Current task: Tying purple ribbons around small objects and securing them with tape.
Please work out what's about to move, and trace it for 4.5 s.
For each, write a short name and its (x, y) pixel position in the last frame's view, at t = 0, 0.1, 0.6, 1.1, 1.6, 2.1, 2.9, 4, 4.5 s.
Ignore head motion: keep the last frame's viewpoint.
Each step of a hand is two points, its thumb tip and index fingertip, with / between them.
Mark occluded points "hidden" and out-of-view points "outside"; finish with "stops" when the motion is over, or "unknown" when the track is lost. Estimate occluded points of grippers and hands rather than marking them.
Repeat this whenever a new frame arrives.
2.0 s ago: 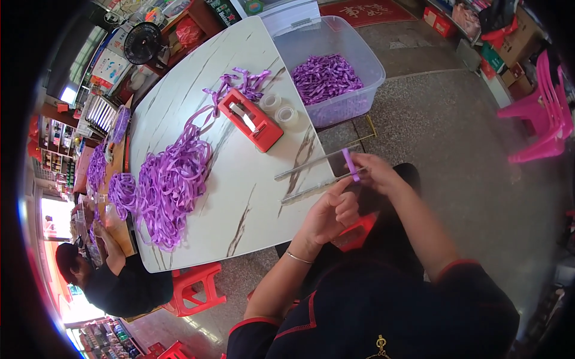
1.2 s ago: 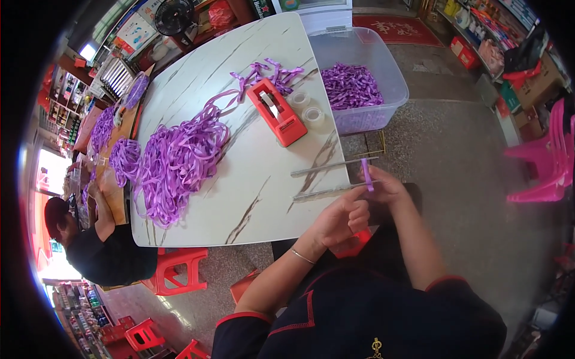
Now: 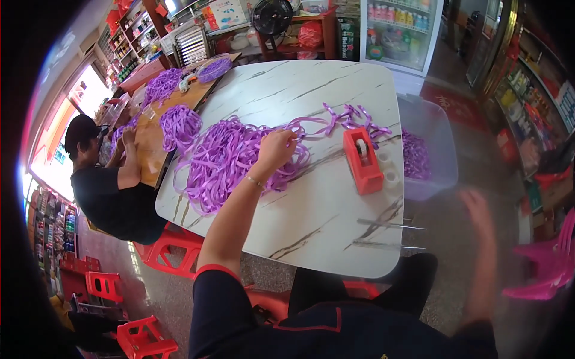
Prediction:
purple ribbon: (307, 127) (312, 127) (304, 131) (306, 141) (295, 92) (329, 164) (283, 117) (256, 114) (346, 303)
left hand: (295, 143)/(296, 138) (296, 137)/(298, 133) (285, 142)/(285, 142) (292, 162)/(294, 157) (249, 32)/(256, 24) (306, 118)/(321, 100) (263, 64)/(269, 51) unknown
right hand: (463, 194)/(459, 199) (442, 157)/(439, 159) (413, 143)/(408, 132) (462, 232)/(456, 220) (457, 237)/(450, 227) (449, 239)/(442, 229) unknown

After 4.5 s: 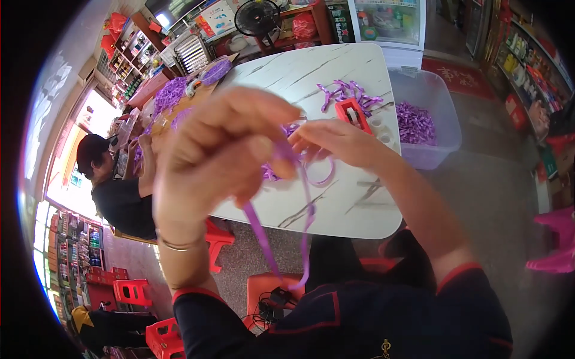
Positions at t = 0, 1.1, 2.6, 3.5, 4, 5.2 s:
purple ribbon: (292, 211) (437, 231) (432, 215) (442, 232) (459, 228) (452, 245)
left hand: (259, 139)/(277, 105) (376, 250)/(384, 228) (421, 193)/(424, 201) (388, 229)/(387, 231) (417, 226)/(428, 218) (427, 232)/(428, 229)
right hand: (307, 138)/(299, 138) (454, 211)/(454, 199) (431, 273)/(430, 269) (474, 243)/(490, 217) (441, 259)/(503, 204) (441, 244)/(448, 235)

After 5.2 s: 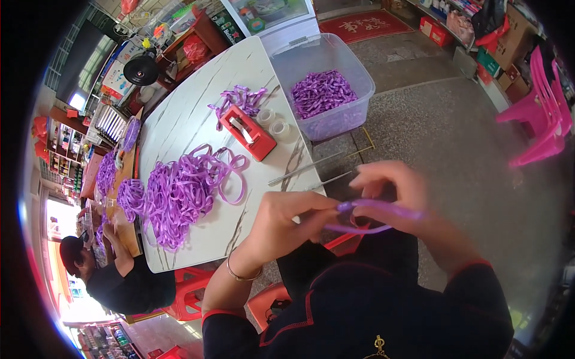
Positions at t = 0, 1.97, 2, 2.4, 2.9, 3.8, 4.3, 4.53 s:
purple ribbon: (373, 214) (364, 172) (366, 169) (333, 170) (337, 174) (356, 220) (356, 222) (359, 213)
left hand: (333, 213)/(334, 209) (315, 156)/(316, 150) (316, 154)/(317, 148) (325, 154)/(324, 150) stops
right hand: (360, 218)/(361, 205) (370, 166)/(365, 170) (365, 164)/(359, 167) (339, 170)/(334, 173) (338, 174)/(332, 175) (380, 286)/(375, 284) (379, 295)/(373, 286) (385, 291)/(386, 279)

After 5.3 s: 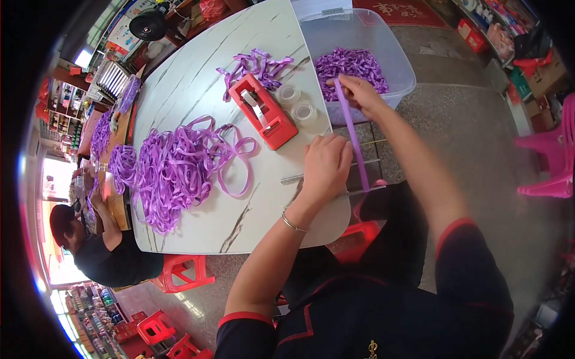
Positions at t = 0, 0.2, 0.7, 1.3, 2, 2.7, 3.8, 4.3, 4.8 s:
purple ribbon: (352, 135) (365, 165) (372, 207) (362, 157) (367, 175) (365, 175) (364, 183) (366, 180) (370, 187)
piece of clear tape: hidden hidden hidden hidden hidden hidden (274, 124) (316, 128) hidden
left hand: (351, 149)/(347, 151) (361, 151)/(355, 152) (364, 160)/(356, 159) (354, 149)/(348, 149) (363, 159)/(356, 157) (343, 194)/(375, 197) (331, 189)/(370, 200) (332, 190)/(370, 200) (330, 189)/(376, 195)
right hand: (342, 77)/(332, 86) (353, 128)/(348, 135) (385, 256)/(375, 256) (363, 121)/(353, 131) (368, 190)/(368, 190) (369, 190)/(366, 195) (275, 132)/(284, 135) (317, 126)/(325, 126) (364, 177)/(376, 173)

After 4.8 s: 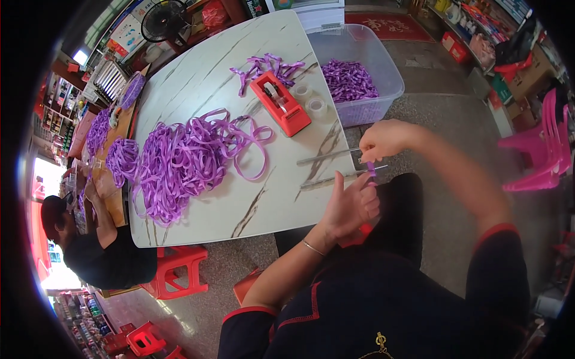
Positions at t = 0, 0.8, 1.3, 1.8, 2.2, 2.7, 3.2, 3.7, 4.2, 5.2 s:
left hand: (338, 170)/(377, 173) (337, 170)/(376, 173) (335, 171)/(376, 174) (336, 170)/(379, 175) (335, 171)/(374, 174) (336, 171)/(374, 174) (335, 170)/(377, 174) (335, 172)/(375, 173) (334, 171)/(372, 173) (244, 132)/(244, 126)
right hand: (365, 160)/(374, 158) (372, 157)/(383, 144) (365, 159)/(354, 162) (360, 162)/(349, 164) (368, 156)/(366, 159) (372, 157)/(366, 161) (353, 164)/(346, 166) (373, 153)/(377, 161) (362, 161)/(359, 163) (413, 120)/(412, 128)

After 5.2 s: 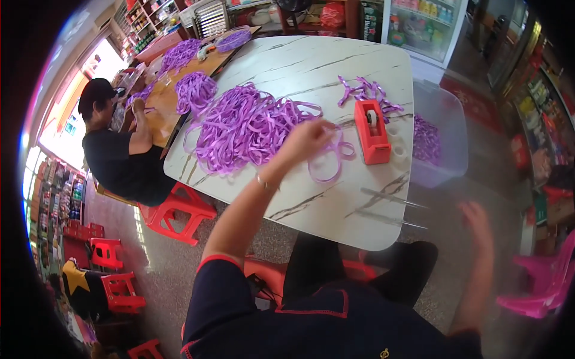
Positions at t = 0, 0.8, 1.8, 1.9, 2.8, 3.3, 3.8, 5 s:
purple ribbon: (329, 157) (364, 153) (450, 251) (440, 263) (446, 237) (423, 240) (430, 254) (422, 237)
left hand: (335, 139)/(336, 133) (357, 147)/(355, 146) (450, 249)/(449, 248) (456, 259)/(453, 261) (462, 240)/(456, 241) (446, 213)/(442, 225) (405, 237)/(400, 239) (415, 197)/(417, 192)
right hand: (464, 203)/(460, 208) (395, 134)/(382, 128) (475, 257)/(471, 255) (471, 258)/(469, 254) (441, 258)/(435, 252) (423, 287)/(424, 281) (458, 274)/(476, 259) (433, 228)/(425, 231)

